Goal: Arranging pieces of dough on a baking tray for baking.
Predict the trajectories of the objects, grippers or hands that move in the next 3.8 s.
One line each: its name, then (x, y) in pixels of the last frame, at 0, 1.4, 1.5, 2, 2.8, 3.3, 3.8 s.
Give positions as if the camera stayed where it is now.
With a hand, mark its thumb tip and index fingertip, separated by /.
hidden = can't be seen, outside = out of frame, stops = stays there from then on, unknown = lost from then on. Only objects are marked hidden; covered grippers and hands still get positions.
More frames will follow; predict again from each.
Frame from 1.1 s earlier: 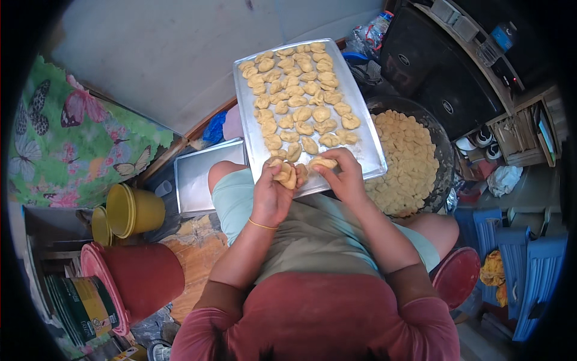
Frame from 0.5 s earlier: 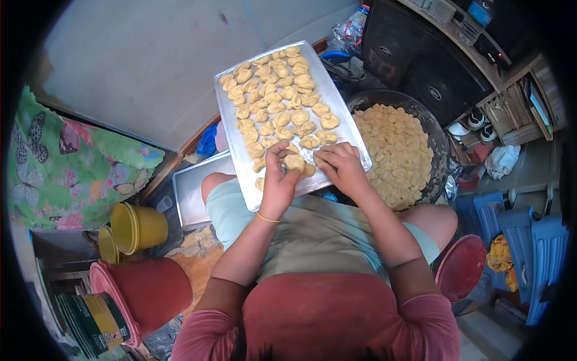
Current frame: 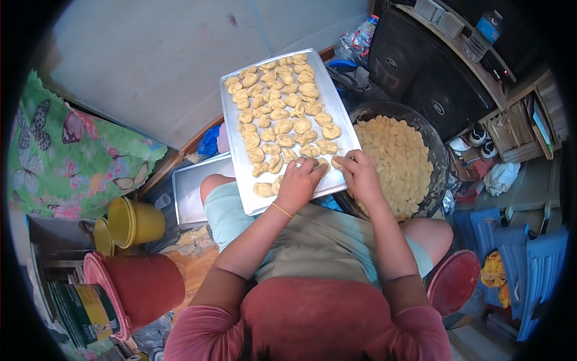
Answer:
left hand: (321, 181)/(325, 165) (303, 179)/(287, 149) (305, 170)/(285, 141) (301, 162)/(283, 139) (293, 136)/(274, 119) (281, 127)/(261, 109) (274, 115)/(254, 99)
right hand: (342, 172)/(339, 158) (307, 158)/(311, 133) (319, 144)/(326, 120) (320, 114)/(320, 102) (316, 96)/(318, 88) (285, 115)/(291, 91) (275, 113)/(274, 94)

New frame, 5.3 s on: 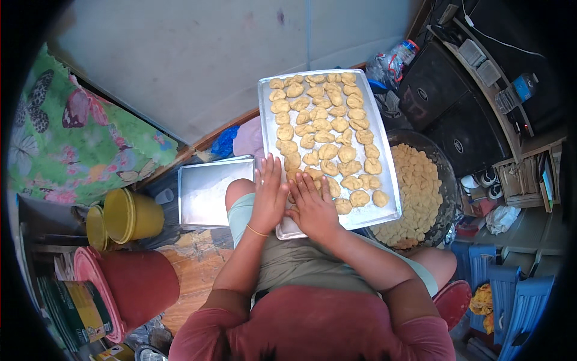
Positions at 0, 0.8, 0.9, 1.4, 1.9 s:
left hand: (287, 183)/(275, 158) (337, 137)/(317, 112) (334, 121)/(314, 99) (207, 137)/(237, 125) (237, 219)/(239, 223)
right hand: (288, 211)/(293, 181) (320, 145)/(321, 119) (322, 126)/(325, 101) (216, 154)/(213, 129) (219, 225)/(222, 211)

